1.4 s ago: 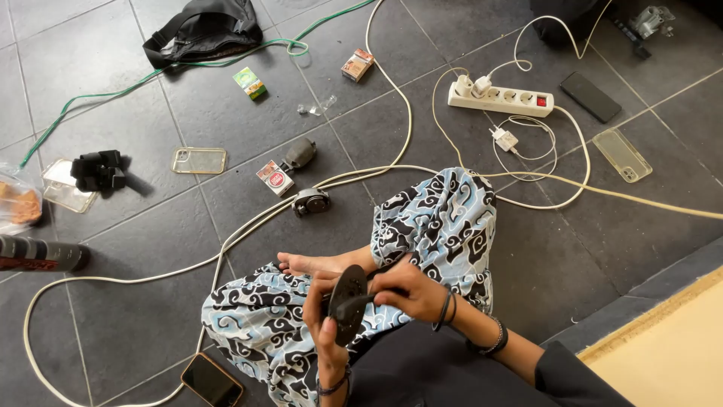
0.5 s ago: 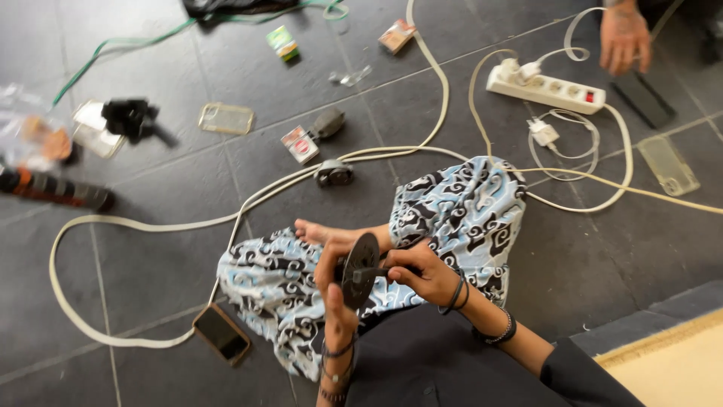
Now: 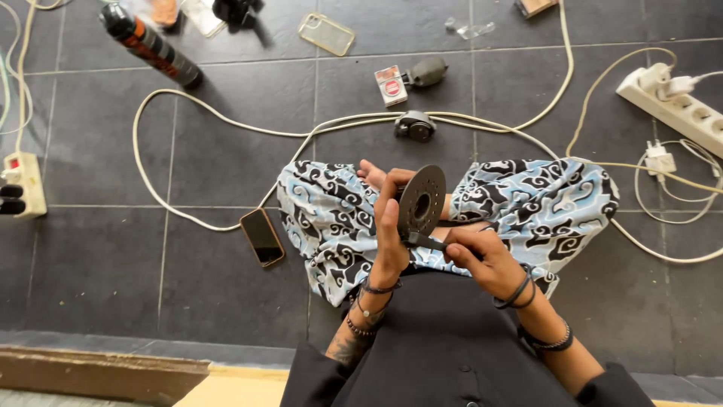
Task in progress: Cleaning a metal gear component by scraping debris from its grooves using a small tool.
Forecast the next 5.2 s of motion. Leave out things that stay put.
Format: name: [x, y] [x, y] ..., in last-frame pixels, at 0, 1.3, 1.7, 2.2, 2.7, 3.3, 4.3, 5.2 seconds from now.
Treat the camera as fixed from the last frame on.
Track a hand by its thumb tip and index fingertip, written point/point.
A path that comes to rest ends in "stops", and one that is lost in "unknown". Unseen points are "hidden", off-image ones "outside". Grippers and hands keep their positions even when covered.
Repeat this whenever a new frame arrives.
metal gear with disc flange: [420, 203] [407, 208] [412, 209] [417, 215] [425, 222] [434, 229] [447, 235] [452, 239]
small black brush: [441, 245] [436, 250] [445, 246] [481, 215] [475, 242] [470, 250] [509, 210] [515, 210]
left hand: [390, 204]/[427, 184] [373, 204]/[411, 190] [373, 210]/[419, 188] [385, 215]/[418, 173] [394, 227]/[433, 180] [407, 233]/[438, 177] [426, 238]/[456, 190] [430, 240]/[467, 200]
right hand: [448, 243]/[449, 262] [445, 249]/[450, 268] [455, 243]/[462, 264] [489, 216]/[479, 236] [477, 240]/[478, 260] [477, 255]/[485, 260] [510, 217]/[521, 214] [517, 214]/[531, 211]

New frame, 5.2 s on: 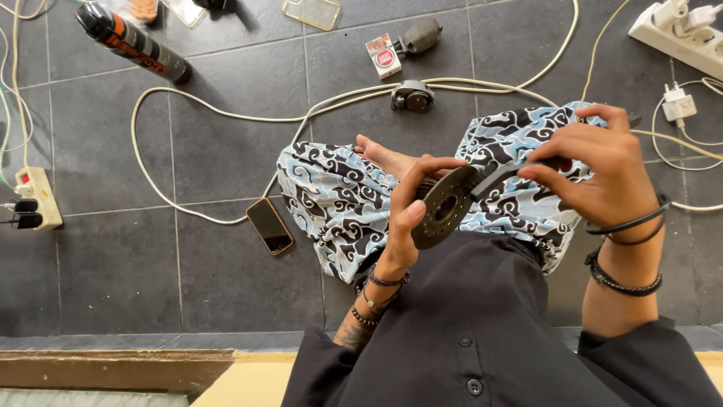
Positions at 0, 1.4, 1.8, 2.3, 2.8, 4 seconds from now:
metal gear with disc flange: [445, 207] [451, 206] [448, 206] [442, 178] [424, 172] [455, 185]
small black brush: [515, 170] [503, 181] [523, 145] [526, 147] [499, 180] [491, 173]
left hand: [421, 210]/[460, 164] [435, 195]/[471, 166] [427, 195]/[466, 166] [385, 149]/[421, 128] [387, 148]/[425, 110] [447, 221]/[432, 128]
right hand: [517, 174]/[532, 169] [495, 190]/[508, 186] [524, 151]/[534, 151] [481, 171]/[491, 157] [443, 200]/[470, 157] [455, 203]/[463, 165]

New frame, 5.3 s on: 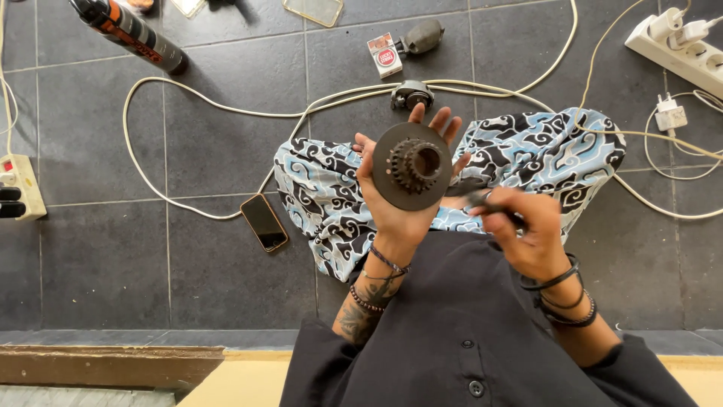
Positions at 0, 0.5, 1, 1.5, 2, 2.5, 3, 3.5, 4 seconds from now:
metal gear with disc flange: [412, 165] [439, 183] [450, 184] [452, 191] [470, 206] [473, 213] [474, 208] [469, 206] [474, 212]
small black brush: [491, 206] [477, 224] [467, 226] [513, 186] [512, 191] [525, 188] [527, 187] [508, 201] [516, 199]
left hand: [371, 149]/[421, 107] [399, 169]/[450, 117] [400, 169]/[468, 116] [416, 184]/[477, 124] [433, 178]/[503, 163] [440, 182]/[513, 169] [443, 180]/[506, 167] [437, 178]/[503, 168] [428, 183]/[515, 175]
right hand: [486, 219]/[484, 209] [477, 229]/[484, 233] [470, 231]/[480, 236] [517, 190]/[519, 202] [510, 199]/[520, 191] [526, 193]/[546, 175] [518, 196]/[554, 185] [495, 210]/[526, 196] [508, 208]/[538, 191]

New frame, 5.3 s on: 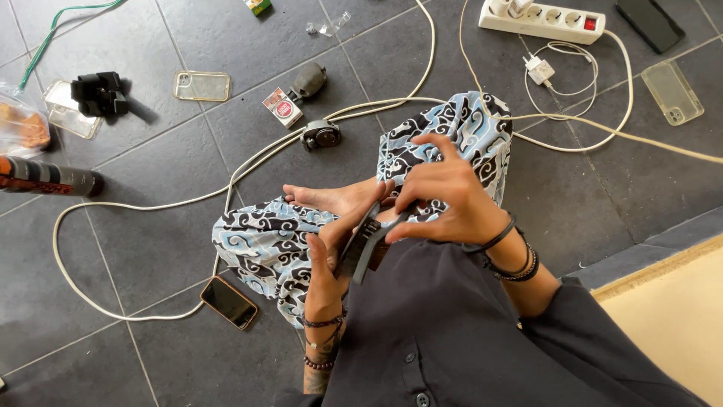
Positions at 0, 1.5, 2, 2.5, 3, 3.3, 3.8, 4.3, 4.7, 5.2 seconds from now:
metal gear with disc flange: [359, 242] [303, 228] [297, 227] [316, 220] [319, 220] [297, 222] [307, 220] stops
small black brush: [391, 224] [360, 211] [363, 232] [337, 253] [334, 246] [342, 254] [337, 249] [333, 248] [339, 246] [342, 251]
left hand: [303, 238]/[384, 188] [248, 230]/[288, 167] [244, 236]/[272, 170] [274, 228]/[298, 164] [264, 232]/[298, 166] [237, 240]/[269, 171] [246, 240]/[281, 167] [244, 248]/[279, 167] [254, 246]/[289, 165] [243, 248]/[282, 165]
right hand: [381, 232]/[395, 211] [370, 213]/[352, 193] [375, 232]/[365, 233] [351, 252]/[331, 246] [350, 249]/[326, 245] [356, 254]/[339, 254] [353, 252]/[336, 249] [352, 250]/[330, 247] [357, 249]/[338, 245] [361, 254]/[343, 250]

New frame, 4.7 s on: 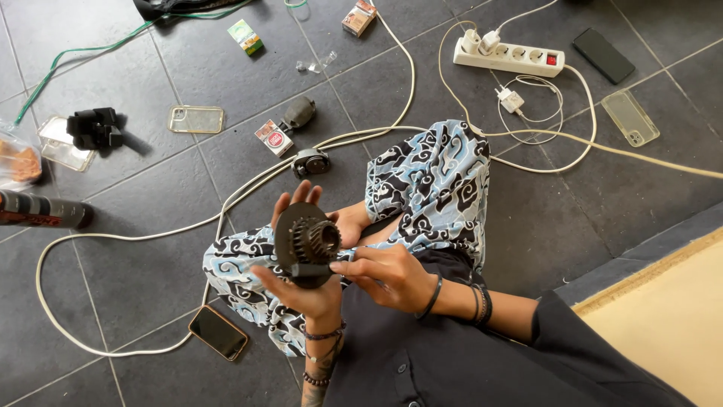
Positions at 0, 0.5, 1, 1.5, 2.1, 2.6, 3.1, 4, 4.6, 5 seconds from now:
metal gear with disc flange: [307, 242] [302, 244] [309, 246] [311, 245] [333, 253] [359, 263] [355, 261] [349, 265] [337, 257] [317, 246]
small black brush: [332, 269] [335, 274] [335, 272] [369, 258] [378, 208] [385, 232] [381, 232] [382, 231] [399, 219] [382, 213]
left hand: [250, 269]/[285, 194] [240, 271]/[278, 194] [250, 271]/[289, 195] [279, 255]/[297, 190] [296, 249]/[329, 190] [326, 246]/[374, 216] [313, 242]/[371, 211] [306, 244]/[371, 216] [295, 243]/[346, 209] [265, 234]/[310, 194]
right hand: [349, 271]/[331, 268] [353, 276]/[335, 273] [349, 274]/[332, 272] [382, 256]/[370, 253] [386, 207]/[386, 197] [392, 231]/[398, 218] [391, 229]/[398, 219] [391, 229]/[398, 221] [412, 220]/[414, 212] [398, 221]/[389, 201]

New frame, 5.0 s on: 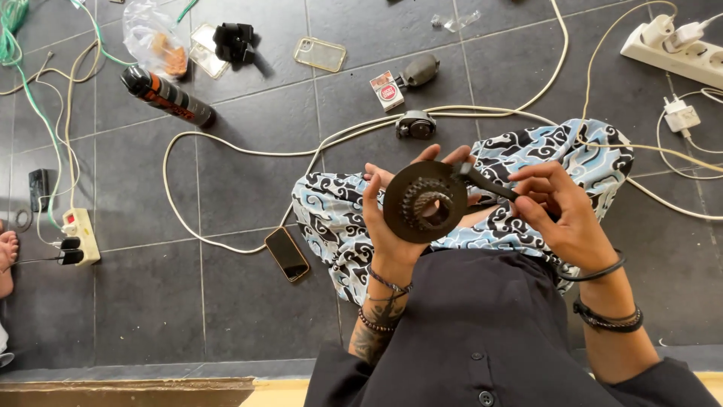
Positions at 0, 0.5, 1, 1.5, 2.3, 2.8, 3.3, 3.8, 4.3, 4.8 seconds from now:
metal gear with disc flange: [425, 202] [441, 220] [438, 225] [441, 225] [452, 234] [453, 235] [449, 231] [467, 255] [446, 238] [477, 231]
small black brush: [502, 190] [519, 227] [511, 233] [488, 249] [498, 250] [500, 255] [503, 244] [533, 244] [528, 209] [587, 207]
left hand: [377, 174]/[436, 146] [456, 251]/[471, 184] [443, 261]/[459, 194] [456, 259]/[467, 196] [480, 272]/[497, 215] [478, 279]/[495, 217] [476, 268]/[471, 192] [492, 305]/[506, 225] [480, 271]/[470, 202] [504, 258]/[533, 222]
right hand: [518, 204]/[515, 179] [536, 249]/[524, 216] [543, 257]/[512, 223] [500, 250]/[475, 261] [512, 252]/[493, 264] [512, 255]/[498, 274] [487, 254]/[492, 236] [516, 249]/[520, 241] [553, 221]/[553, 205] [512, 237]/[502, 190]

